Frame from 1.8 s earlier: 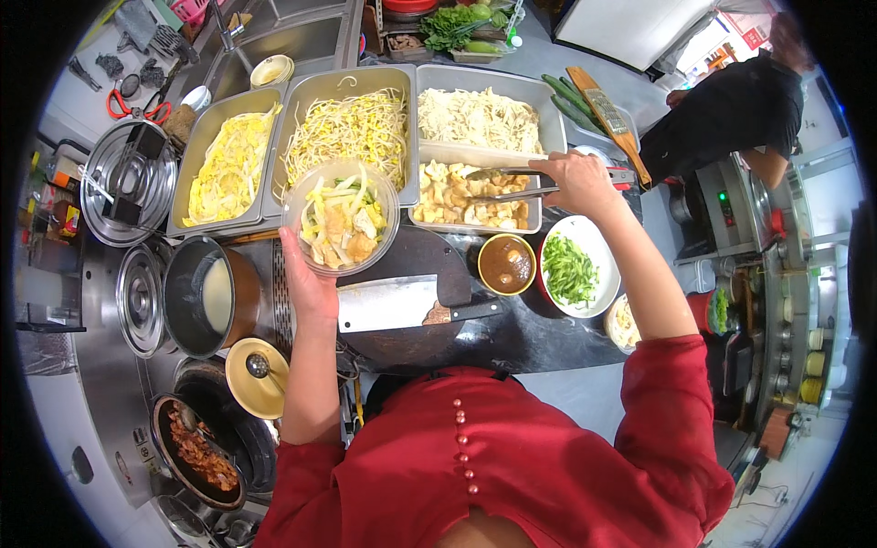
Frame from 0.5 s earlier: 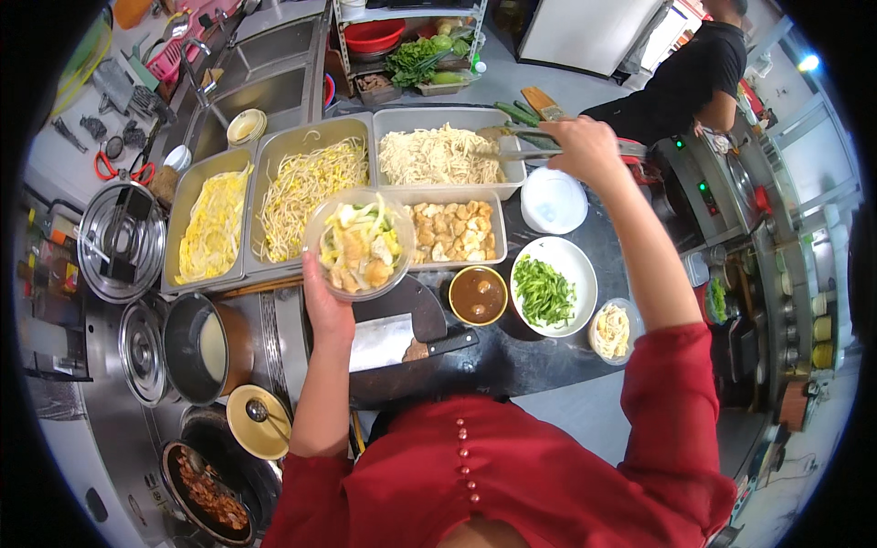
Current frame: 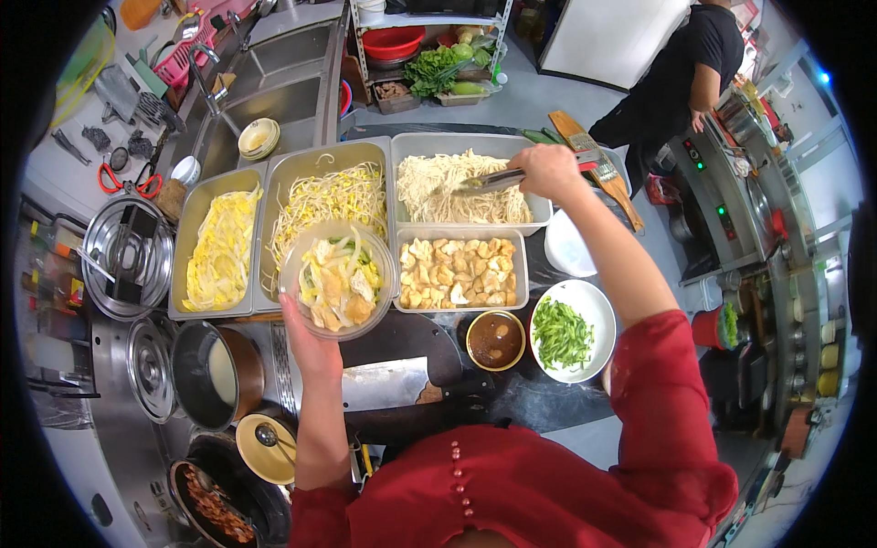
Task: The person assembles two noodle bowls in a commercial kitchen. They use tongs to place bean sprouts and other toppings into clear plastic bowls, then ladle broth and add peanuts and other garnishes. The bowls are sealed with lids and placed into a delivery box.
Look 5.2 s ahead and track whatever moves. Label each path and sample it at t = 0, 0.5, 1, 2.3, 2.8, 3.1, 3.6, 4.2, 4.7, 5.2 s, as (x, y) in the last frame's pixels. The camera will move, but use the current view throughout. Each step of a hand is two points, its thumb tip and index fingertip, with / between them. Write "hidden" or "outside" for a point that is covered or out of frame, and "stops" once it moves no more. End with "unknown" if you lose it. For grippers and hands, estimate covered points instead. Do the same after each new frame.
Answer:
clear plastic bowl of noodles and toppings: (338, 279) (396, 190) (416, 186) (425, 213) (401, 229) (390, 250) (321, 272) (308, 259) (324, 245) (336, 239)
metal tongs with red grips: (528, 174) (578, 82) (544, 172) (535, 192) (547, 219) (522, 227) (424, 231) (403, 211) (429, 202) (463, 206)
left hand: (277, 295)/(304, 266) (350, 191)/(366, 183) (356, 188)/(378, 175) (360, 208)/(395, 196) (334, 233)/(365, 213) (323, 256)/(355, 234) (262, 283)/(295, 259) (255, 280)/(280, 252) (264, 269)/(292, 237) (277, 261)/(301, 234)
right hand: (525, 191)/(514, 169) (616, 121)/(604, 76) (555, 191)/(536, 146) (534, 219)/(515, 176) (550, 243)/(532, 202) (517, 255)/(500, 218) (427, 262)/(393, 219) (413, 245)/(379, 201) (452, 225)/(415, 174) (486, 233)/(455, 179)

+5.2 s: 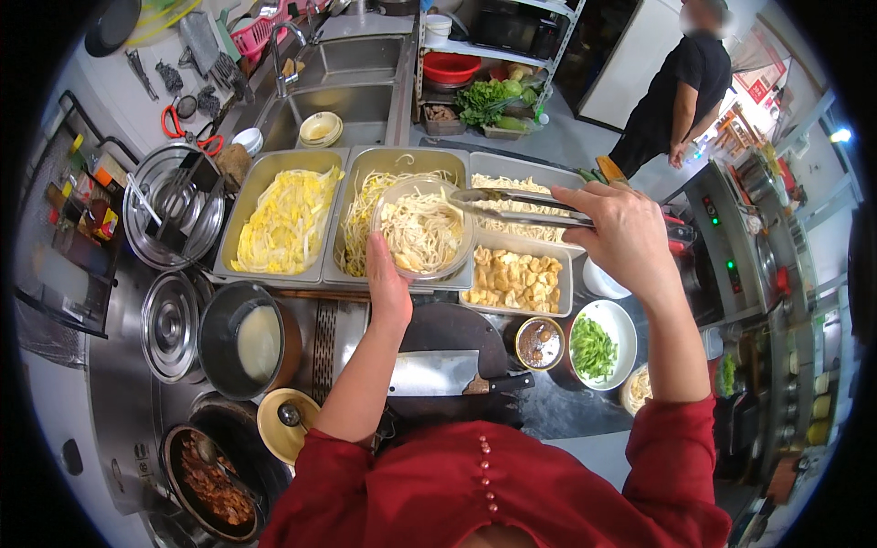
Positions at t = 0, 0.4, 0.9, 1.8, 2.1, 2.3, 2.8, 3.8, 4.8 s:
clear plastic bowl of noodles and toppings: (422, 227) (426, 228) (425, 225) (309, 230) (287, 258) (289, 266) (257, 318) (234, 320) (646, 376)
metal tongs with red grips: (562, 211) (560, 212) (562, 184) (509, 228) (432, 239) (434, 245) (423, 254) (423, 254) hidden
clear plastic bowl of noodles: (639, 390) (639, 390) (639, 390) (639, 390) (639, 390) (639, 390) (639, 390) (639, 390) (624, 406)
left hand: (368, 234)/(384, 218) (373, 237)/(384, 222) (369, 236)/(388, 219) (262, 265)/(280, 237) (230, 290)/(254, 258) (233, 295)/(260, 265) (208, 350)/(229, 316) (182, 347)/(205, 312) (654, 379)/(644, 360)
right hand: (577, 233)/(562, 189) (558, 234)/(547, 193) (589, 223)/(586, 174) (500, 256)/(520, 193) (415, 265)/(455, 207) (446, 261)/(460, 230) (426, 202)/(425, 200) (391, 154)/(389, 96) (635, 406)/(620, 411)

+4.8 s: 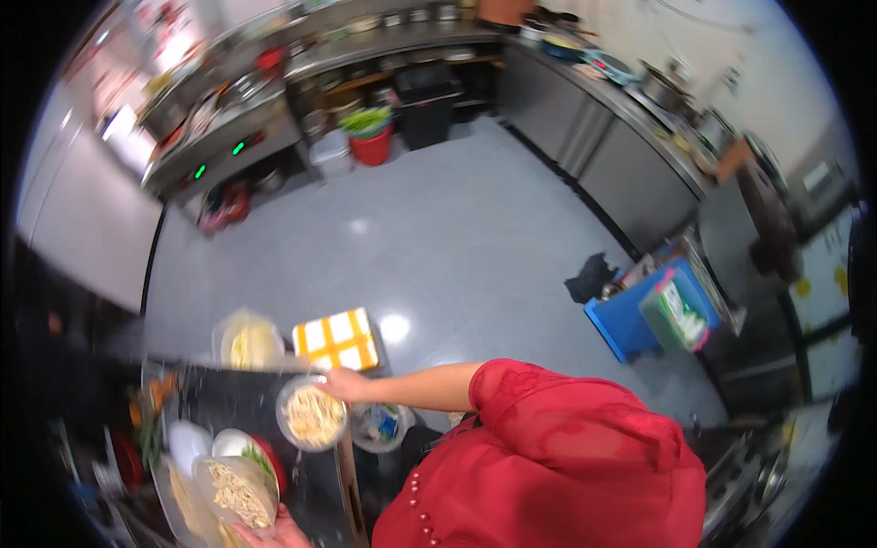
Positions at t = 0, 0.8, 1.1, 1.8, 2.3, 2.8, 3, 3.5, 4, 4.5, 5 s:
clear plastic bowl of noodles and toppings: (236, 495) (495, 124) (555, 105) (599, 84) (595, 79) (590, 75) (589, 75) (590, 71) (597, 69) (600, 69) (605, 66)
clear plastic bowl of noodles: (312, 412) (594, 167) (628, 131) (640, 95) stops
left hand: (226, 517)/(227, 490) (471, 116)/(478, 120) (542, 92)/(548, 101) (589, 72)/(594, 80) (589, 68)/(588, 76) (585, 64)/(583, 72) (584, 64)/(582, 72) (586, 59)/(583, 66) (591, 59)/(590, 65) (592, 59)/(594, 65) (597, 55)/(599, 62)
right hand: (317, 383)/(331, 391) (608, 174)/(602, 183) (640, 141)/(634, 146) (663, 128)/(660, 131) (686, 99)/(688, 97) (722, 124)/(724, 129) (713, 150)/(719, 158) (706, 158)/(713, 169) (698, 104)/(699, 101) (688, 96)/(688, 92) (679, 91)/(678, 97)

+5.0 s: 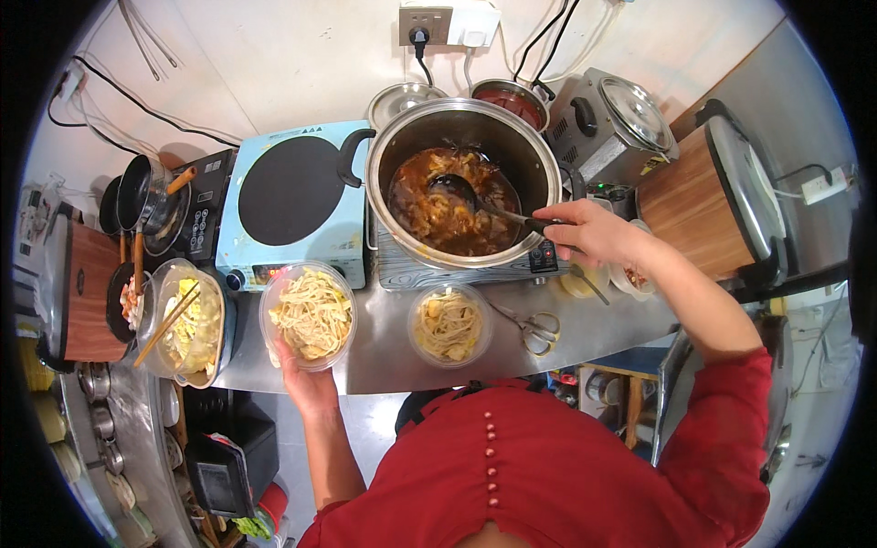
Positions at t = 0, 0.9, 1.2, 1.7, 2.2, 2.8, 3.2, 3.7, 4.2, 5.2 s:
clear plastic bowl of noodles and toppings: (308, 315) (370, 299) (365, 406) (365, 437) (361, 329) (351, 278) (341, 289) (338, 295) (347, 304) (369, 304)
metal ladle with black handle: (510, 215) (517, 220) (516, 220) (515, 220) (513, 220) (461, 289) (418, 286) (483, 211) (502, 198) (458, 297)
left hand: (276, 340)/(289, 314) (341, 341)/(337, 316) (351, 449)/(338, 414) (356, 477)/(339, 436) (327, 373)/(329, 337) (312, 312)/(319, 287) (301, 329)/(308, 299) (290, 332)/(314, 296) (294, 346)/(312, 306) (315, 336)/(332, 298)
right hand: (550, 233)/(536, 218) (570, 212)/(545, 198) (529, 165)/(509, 174) (527, 136)/(522, 163) (557, 204)/(559, 220) (563, 285)/(520, 274) (513, 322)/(473, 280) (558, 273)/(540, 228) (540, 203)/(525, 199) (555, 312)/(519, 287)

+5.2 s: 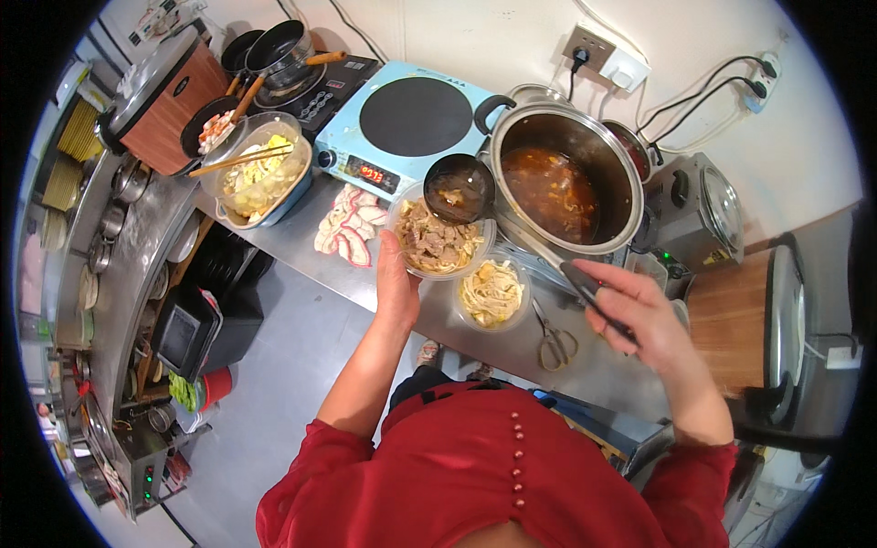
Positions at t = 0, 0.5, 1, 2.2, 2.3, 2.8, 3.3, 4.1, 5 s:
clear plastic bowl of noodles and toppings: (440, 233) (432, 225) (430, 219) (434, 219) (431, 220) (431, 215) (430, 215) (442, 220) (444, 218)
metal ladle with black handle: (534, 245) (509, 258) (607, 199) (551, 242) (551, 238) (603, 214) (605, 208) (595, 224) (600, 194)
left hand: (381, 229)/(409, 214) (371, 229)/(393, 211) (368, 221)/(398, 205) (374, 217)/(405, 204) (370, 219)/(401, 204) (367, 220)/(399, 202) (368, 217)/(398, 199) (380, 223)/(411, 207) (378, 221)/(413, 207)
right hand: (603, 298)/(580, 270) (568, 328)/(562, 273) (627, 233)/(625, 213) (621, 291)/(597, 267) (623, 287)/(598, 262) (663, 266)/(640, 245) (629, 241)/(622, 229) (670, 260)/(635, 249) (633, 257)/(630, 229)

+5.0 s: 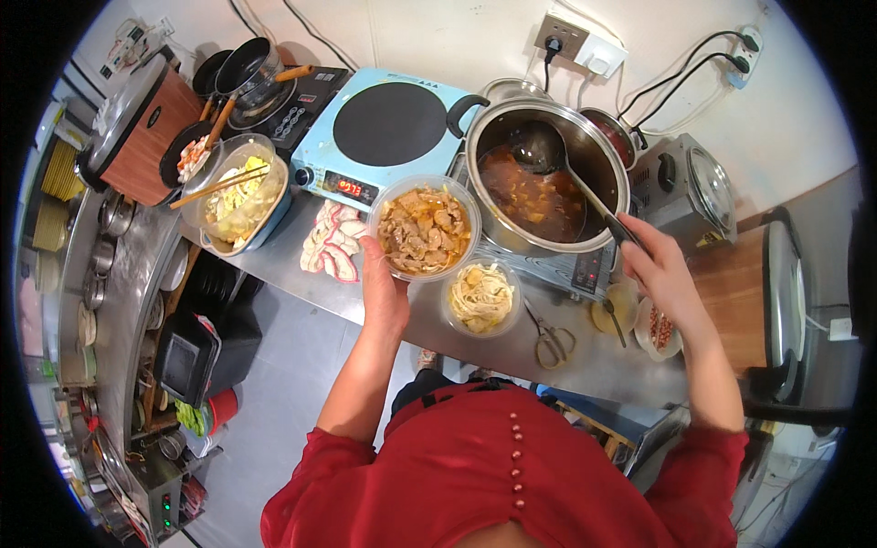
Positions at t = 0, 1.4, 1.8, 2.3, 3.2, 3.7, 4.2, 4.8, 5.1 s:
clear plastic bowl of noodles and toppings: (425, 227) (423, 228) (428, 240) (424, 245) (440, 253) (474, 300) (518, 318) (523, 318) (549, 316)
metal ladle with black handle: (582, 189) (531, 241) (587, 204) (591, 206) (582, 220) (590, 208) stops
left hand: (358, 238)/(394, 218) (359, 235)/(390, 214) (361, 246)/(396, 224) (359, 253)/(393, 230) (376, 255)/(410, 237) (418, 287)/(453, 277) (474, 288)/(501, 284) (479, 288)/(503, 285) (510, 284)/(528, 286)
right hand: (622, 252)/(617, 222) (621, 286)/(587, 263) (619, 246)/(615, 220) (646, 240)/(624, 226) (645, 261)/(620, 242) (649, 297)/(659, 288) (614, 329)/(622, 323) (615, 330)/(613, 329) (639, 354)/(636, 349)

